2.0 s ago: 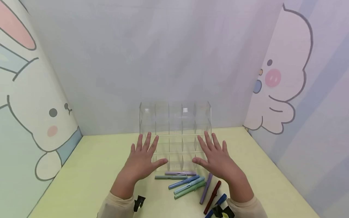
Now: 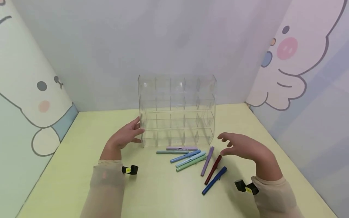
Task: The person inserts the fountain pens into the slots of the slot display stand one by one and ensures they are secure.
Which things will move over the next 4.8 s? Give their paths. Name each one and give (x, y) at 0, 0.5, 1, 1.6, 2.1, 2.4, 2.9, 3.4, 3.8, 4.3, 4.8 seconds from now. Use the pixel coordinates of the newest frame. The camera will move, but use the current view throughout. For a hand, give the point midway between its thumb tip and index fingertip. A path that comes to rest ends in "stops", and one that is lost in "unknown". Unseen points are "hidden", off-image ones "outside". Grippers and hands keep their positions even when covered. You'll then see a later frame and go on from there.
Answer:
dark red fountain pen: (213, 170) (213, 170) (214, 170) (209, 165) (211, 160) (211, 157) (210, 151) (207, 131) (206, 125) (205, 115) (207, 105)

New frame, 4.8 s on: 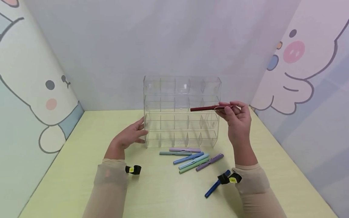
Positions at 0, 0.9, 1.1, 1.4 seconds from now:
dark red fountain pen: (212, 108) (211, 86) (208, 81) (203, 72)
right hand: (231, 106) (228, 79) (225, 73) (219, 63)

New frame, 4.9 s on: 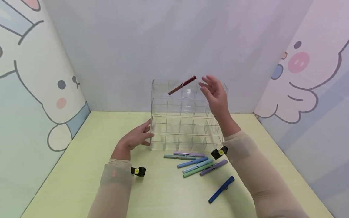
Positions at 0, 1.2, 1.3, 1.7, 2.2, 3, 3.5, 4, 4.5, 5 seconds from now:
right hand: (205, 81) (217, 99) (219, 102) (226, 109) (236, 109) (246, 112) (237, 127) (231, 141) (228, 148) (227, 154)

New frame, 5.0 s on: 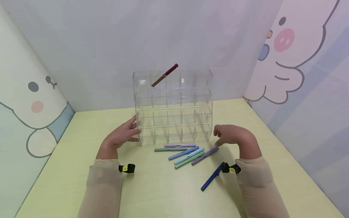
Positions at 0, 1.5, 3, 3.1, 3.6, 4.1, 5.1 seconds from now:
purple fountain pen: (205, 156) (204, 156) (205, 152) (204, 150) (204, 149) (205, 146) (202, 128)
right hand: (216, 143) (217, 151) (215, 141) (215, 140) (212, 138) (211, 136) (212, 119)

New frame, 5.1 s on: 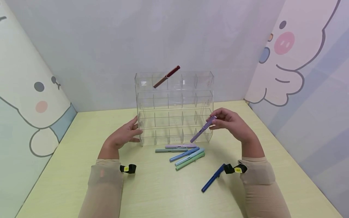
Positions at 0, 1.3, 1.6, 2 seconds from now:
purple fountain pen: (203, 129) (205, 107) (208, 103) (210, 100)
right hand: (213, 120) (223, 103) (227, 101) (229, 98)

